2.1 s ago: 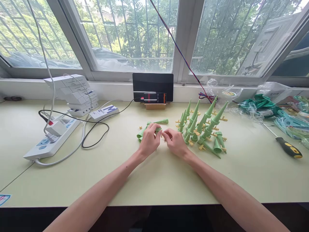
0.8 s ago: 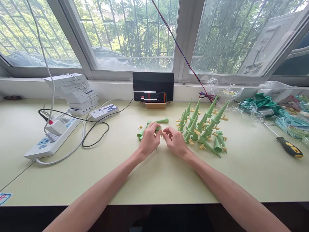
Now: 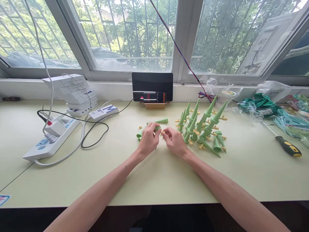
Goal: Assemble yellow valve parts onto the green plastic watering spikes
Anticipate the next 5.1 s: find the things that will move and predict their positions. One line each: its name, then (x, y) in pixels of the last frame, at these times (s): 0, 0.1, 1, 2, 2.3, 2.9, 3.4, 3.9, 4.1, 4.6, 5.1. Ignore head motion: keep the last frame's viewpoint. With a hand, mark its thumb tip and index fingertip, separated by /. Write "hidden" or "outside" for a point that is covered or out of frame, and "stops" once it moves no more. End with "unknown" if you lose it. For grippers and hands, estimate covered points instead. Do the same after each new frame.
green plastic watering spike: (156, 135) (156, 135) (157, 136) (160, 138) (162, 138) (164, 130) (163, 127) (162, 127) (160, 127) (164, 129) (170, 125)
yellow plastic valve part: (162, 133) (162, 133) (162, 133) (163, 131) (164, 130) (169, 125) (169, 125) (167, 128) hidden hidden hidden
left hand: (160, 130)/(161, 130) (160, 130)/(161, 130) (161, 131)/(162, 131) (161, 128)/(162, 128) (162, 128)/(161, 128) (158, 124)/(157, 127) (165, 130)/(165, 128) (163, 128)/(162, 130) (162, 128)/(161, 131) (164, 131)/(167, 133) (165, 140)/(167, 140)
right hand: (162, 133)/(162, 135) (162, 133)/(163, 137) (163, 132)/(162, 136) (164, 130)/(163, 135) (165, 129)/(163, 132) (170, 125)/(170, 128) (171, 124)/(170, 131) (168, 126)/(169, 136) (166, 129)/(166, 128) (164, 133)/(162, 132) (170, 127)/(169, 128)

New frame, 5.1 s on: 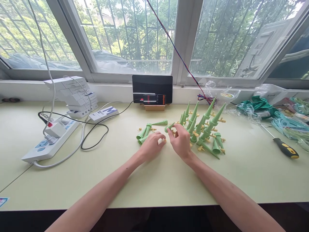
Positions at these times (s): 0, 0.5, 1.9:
green plastic watering spike: (169, 127) (174, 124) (169, 142)
small yellow valve part: (165, 141) (162, 139) (161, 136)
right hand: (170, 129)/(169, 130) (174, 126)/(178, 123) (164, 139)/(162, 140)

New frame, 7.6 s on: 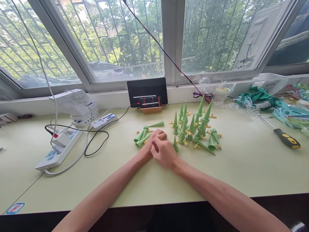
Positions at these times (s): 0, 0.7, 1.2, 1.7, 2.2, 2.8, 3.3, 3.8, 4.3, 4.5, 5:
green plastic watering spike: (175, 146) (174, 141) (171, 140) (165, 141) (159, 142) (161, 140) (160, 141) (172, 145) stops
green plastic watering spike: (175, 125) (175, 125) (175, 125) (175, 125) (175, 125) (175, 125) (175, 125) (175, 125) (175, 125) (176, 125) (165, 114)
small yellow valve part: hidden hidden hidden hidden (159, 138) (157, 139) (158, 138) (163, 127) (169, 117) (171, 112) (156, 103)
left hand: (162, 140)/(160, 143) (156, 142)/(158, 145) (156, 140)/(159, 143) (155, 141)/(157, 143) (156, 138)/(157, 140) (156, 138)/(156, 143) (156, 136)/(156, 140) (156, 127)/(160, 127) (178, 113)/(175, 115) (178, 112)/(176, 116) (164, 102)/(162, 107)
right hand: (154, 146)/(153, 147) (159, 143)/(160, 142) (159, 145)/(160, 144) (160, 146)/(160, 146) (161, 145)/(162, 147) (161, 146)/(163, 147) (160, 141)/(159, 138) (158, 144)/(155, 143) (157, 146)/(156, 149) (157, 146)/(157, 150) (155, 144)/(154, 147)

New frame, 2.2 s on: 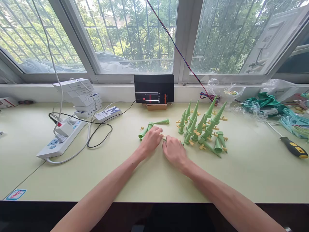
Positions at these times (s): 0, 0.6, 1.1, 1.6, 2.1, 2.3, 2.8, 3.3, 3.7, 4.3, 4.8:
green plastic watering spike: (166, 139) (168, 138) (167, 138) (180, 144) (180, 144) (180, 144) (180, 144) (180, 144) hidden hidden hidden
green plastic watering spike: (182, 124) (182, 124) (182, 124) (182, 124) (182, 124) (182, 124) (174, 111) (157, 130) (164, 126) (167, 125) (164, 126)
small yellow valve part: (164, 135) (162, 136) (163, 135) (169, 125) (176, 114) (179, 110) (167, 99) (164, 109) (162, 117) (160, 129) (160, 127)
left hand: (161, 135)/(162, 138) (161, 135)/(160, 140) (161, 133)/(161, 137) (163, 124)/(166, 124) (187, 112)/(183, 113) (186, 110)/(184, 114) (176, 99)/(172, 104) (155, 117)/(154, 122) (156, 122)/(157, 124) (160, 126)/(158, 130) (158, 123)/(160, 127)
right hand: (166, 142)/(166, 145) (165, 144)/(167, 145) (165, 138)/(165, 135) (163, 141)/(160, 140) (162, 143)/(161, 146) (161, 143)/(161, 147) (160, 141)/(159, 144) (156, 138)/(156, 132) (163, 131)/(162, 136) (166, 128)/(165, 134) (166, 128)/(165, 131)

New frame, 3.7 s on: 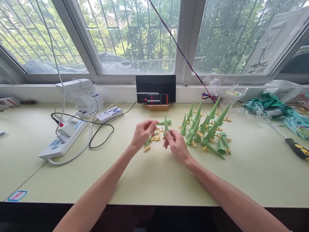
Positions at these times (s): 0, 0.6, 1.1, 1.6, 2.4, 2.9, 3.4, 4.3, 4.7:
green plastic watering spike: (167, 127) (169, 125) (167, 126) (161, 126) stops
small yellow valve part: (165, 118) (162, 129) (162, 128) (165, 128) (164, 133) stops
left hand: (158, 123)/(159, 124) (162, 126)/(160, 130) (160, 124)/(163, 128) (163, 127)/(162, 131) (164, 129)/(163, 128) (166, 131)/(165, 130) stops

